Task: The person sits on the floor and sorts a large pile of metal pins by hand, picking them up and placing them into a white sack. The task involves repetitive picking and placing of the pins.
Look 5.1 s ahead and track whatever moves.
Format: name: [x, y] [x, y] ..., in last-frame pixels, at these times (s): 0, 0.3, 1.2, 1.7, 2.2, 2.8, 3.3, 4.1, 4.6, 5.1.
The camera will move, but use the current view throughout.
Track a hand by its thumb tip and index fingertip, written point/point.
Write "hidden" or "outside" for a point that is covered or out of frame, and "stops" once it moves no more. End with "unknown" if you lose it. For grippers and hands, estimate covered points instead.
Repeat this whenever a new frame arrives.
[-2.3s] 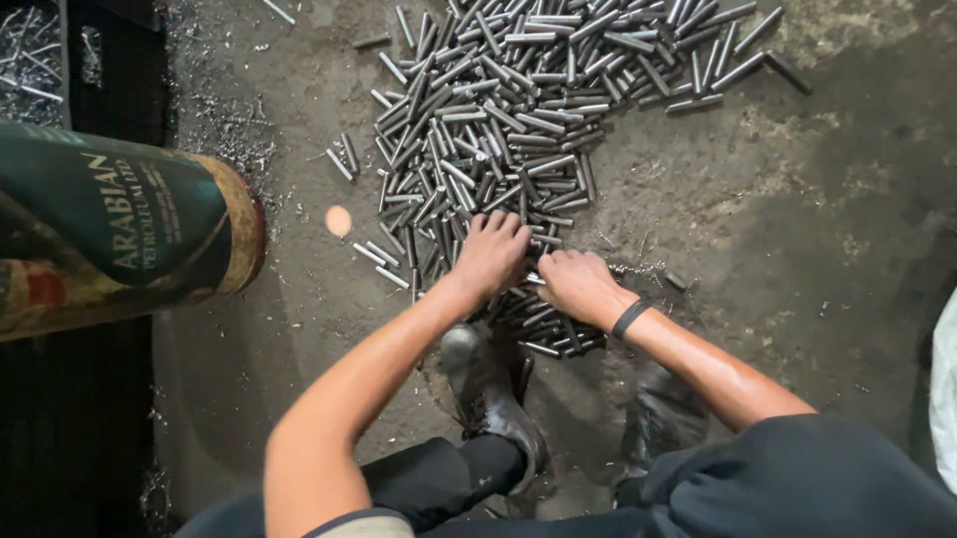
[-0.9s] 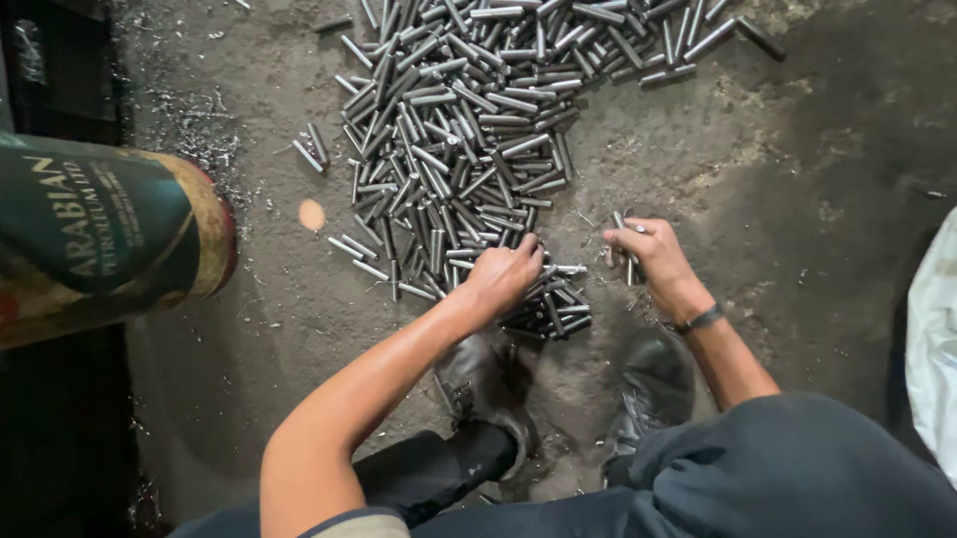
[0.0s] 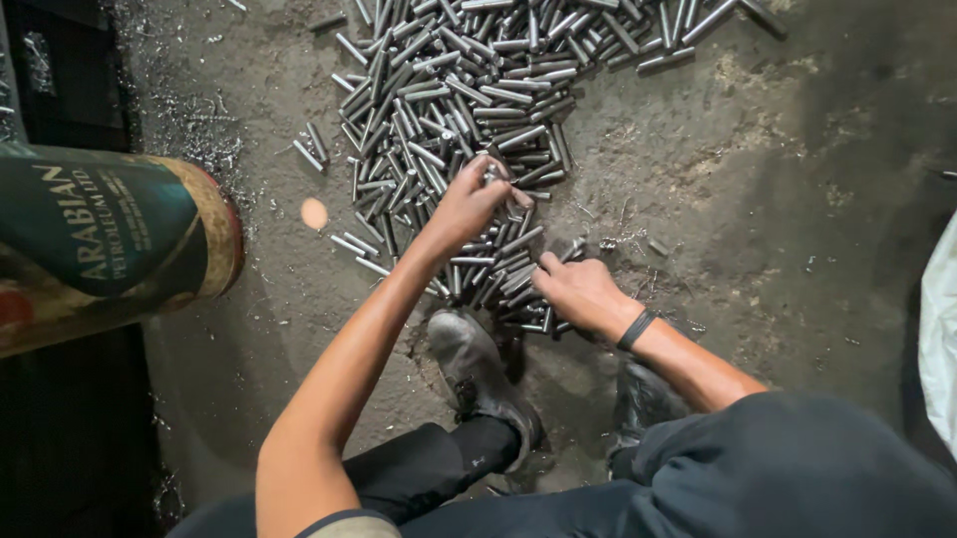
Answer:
bunch of metal pins: [568, 254] [554, 284] hidden hidden hidden hidden hidden hidden hidden hidden
bunch of metal pins: [492, 175] [510, 221] [934, 322] hidden hidden hidden hidden hidden hidden hidden
bunch of metal pins: hidden hidden hidden hidden [610, 285] [615, 277] [621, 273] [579, 264] [589, 248] [550, 266]
left hand: [506, 183]/[507, 180] [516, 223]/[517, 220] [954, 360]/[914, 323] [568, 242]/[572, 223] [532, 270]/[534, 256] [537, 276]/[539, 264] [536, 273]/[530, 257] [510, 265]/[508, 255] [511, 257]/[510, 254] [509, 228]/[511, 240]
right hand: [551, 292]/[548, 280] [576, 305]/[571, 292] outside [644, 299]/[644, 278] [614, 295]/[605, 297] [608, 286]/[603, 289] [602, 283]/[603, 280] [564, 293]/[564, 275] [567, 262]/[562, 248] [560, 280]/[564, 263]

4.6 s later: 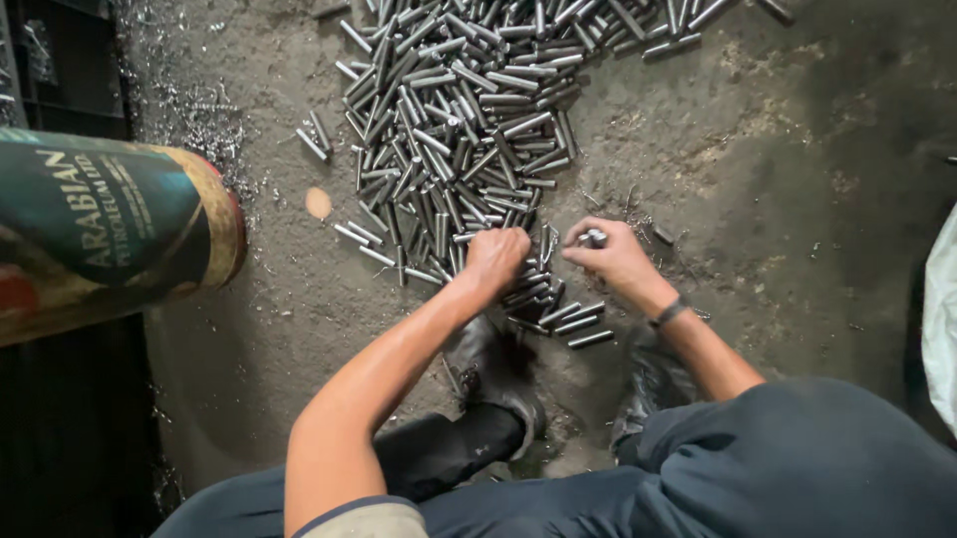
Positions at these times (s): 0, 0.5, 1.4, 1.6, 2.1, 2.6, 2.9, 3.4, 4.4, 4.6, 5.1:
bunch of metal pins: [592, 239] [553, 258] [577, 332] [605, 314] [615, 331] [658, 331] hidden hidden hidden hidden hidden
bunch of metal pins: [520, 251] [506, 235] [493, 255] [490, 265] [483, 262] [535, 268] hidden hidden hidden hidden hidden
bunch of metal pins: hidden hidden hidden hidden hidden hidden hidden hidden [488, 232] [472, 260] [511, 330]
left hand: [513, 249]/[512, 247] [513, 218]/[515, 230] [497, 273]/[492, 260] [499, 284]/[497, 269] [489, 282]/[491, 268] [542, 292]/[525, 274] outside [510, 279]/[525, 255] [498, 238]/[495, 242] [499, 279]/[480, 263] [498, 335]/[502, 316]
right hand: [570, 253]/[565, 239] [563, 272]/[567, 254] [584, 343]/[592, 331] [592, 333]/[598, 332] [612, 313]/[604, 320] [665, 321]/[648, 319] [951, 278]/[956, 250] [616, 287]/[624, 253] [536, 316]/[520, 302] [535, 316]/[531, 307] [569, 304]/[566, 298]

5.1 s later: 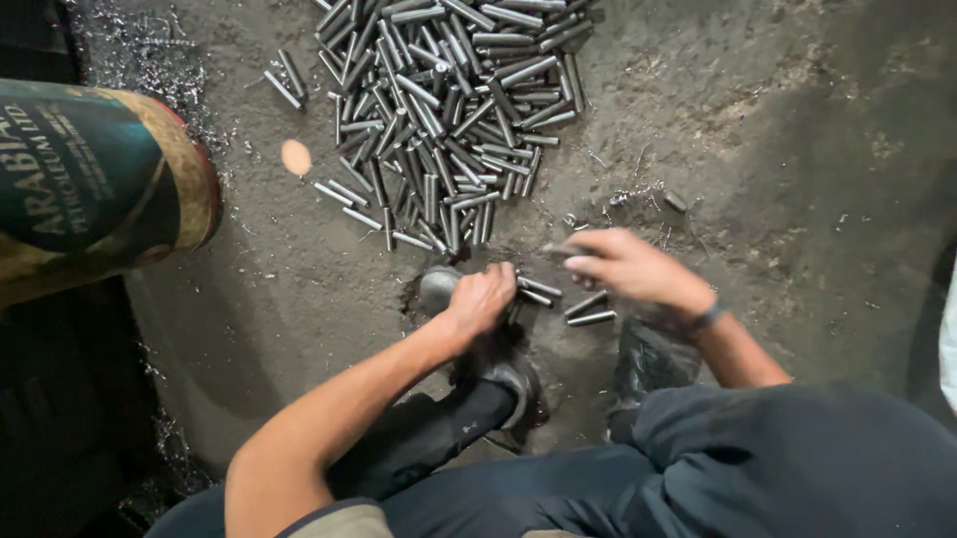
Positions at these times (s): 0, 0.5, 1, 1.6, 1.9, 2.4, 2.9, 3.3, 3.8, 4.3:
bunch of metal pins: [508, 287] [502, 241] [506, 295] [520, 275] [488, 219] [824, 166] hidden hidden hidden hidden
bunch of metal pins: [565, 251] [535, 290] [543, 282] [592, 317] [576, 321] [938, 290] hidden hidden hidden hidden
left hand: [495, 292]/[499, 273] [508, 261]/[498, 264] [500, 298]/[496, 295] [532, 293]/[523, 292] [505, 240]/[507, 245] [856, 202]/[860, 174] outside [536, 11]/outside [561, 130]/[575, 113] [554, 124]/[587, 97]
right hand: [570, 267]/[566, 260] [543, 306]/[547, 272] [558, 294]/[568, 281] [602, 325]/[598, 304] [586, 321]/[588, 314] [846, 308]/[862, 273] [954, 346]/outside [860, 231]/[891, 142] [672, 114]/[692, 76] [751, 44]/[807, 1]

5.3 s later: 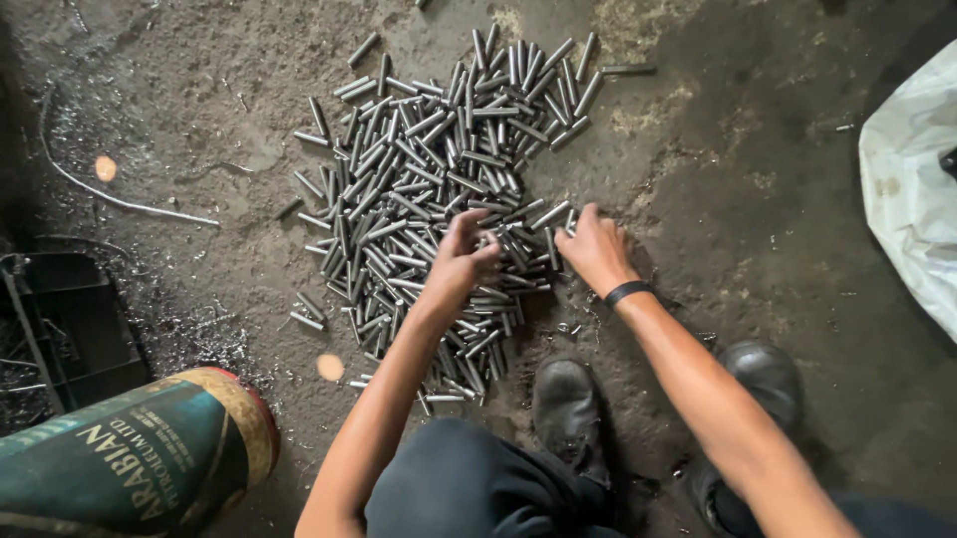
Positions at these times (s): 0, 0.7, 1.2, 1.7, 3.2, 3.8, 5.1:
bunch of metal pins: [481, 239] [491, 237] [465, 208] [458, 207] [470, 240] [665, 244] hidden
bunch of metal pins: [573, 223] [562, 223] [545, 242] [576, 222] [598, 272] [807, 339] hidden
left hand: [500, 245]/[492, 211] [501, 226]/[495, 215] [472, 217]/[473, 179] [468, 206]/[456, 205] [480, 249]/[471, 241] [658, 264]/[667, 251] unknown
right hand: [566, 232]/[588, 222] [552, 237]/[567, 215] [541, 264]/[563, 241] [547, 238]/[559, 237] [596, 293]/[608, 278] [811, 380]/[823, 343] unknown

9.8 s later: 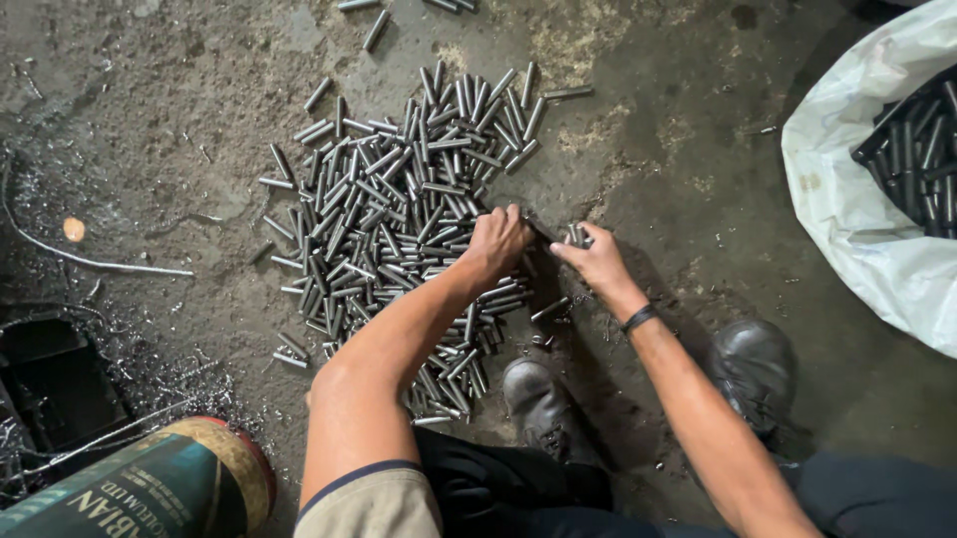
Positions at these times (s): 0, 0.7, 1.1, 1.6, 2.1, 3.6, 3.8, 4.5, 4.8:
bunch of metal pins: [517, 224] [482, 199] [464, 226] [473, 226] [469, 229] [472, 248] [472, 251] [460, 235] [673, 215]
bunch of metal pins: [577, 238] [519, 246] [582, 266] [548, 301] [571, 280] [551, 256] [563, 247] [590, 245] [794, 247]
left hand: [519, 239]/[519, 232] [489, 224]/[475, 201] [468, 248]/[465, 241] [477, 236]/[479, 234] [466, 239]/[461, 236] [471, 263]/[476, 245] [472, 262]/[479, 238] [476, 253]/[468, 236] [647, 237]/[652, 198]
right hand: [548, 241]/[564, 244] [513, 257]/[531, 240] [568, 256]/[562, 261] [563, 308]/[553, 289] [552, 283]/[539, 272] [548, 268]/[560, 248] [555, 265]/[572, 246] [576, 264]/[592, 246] [774, 277]/[780, 253]

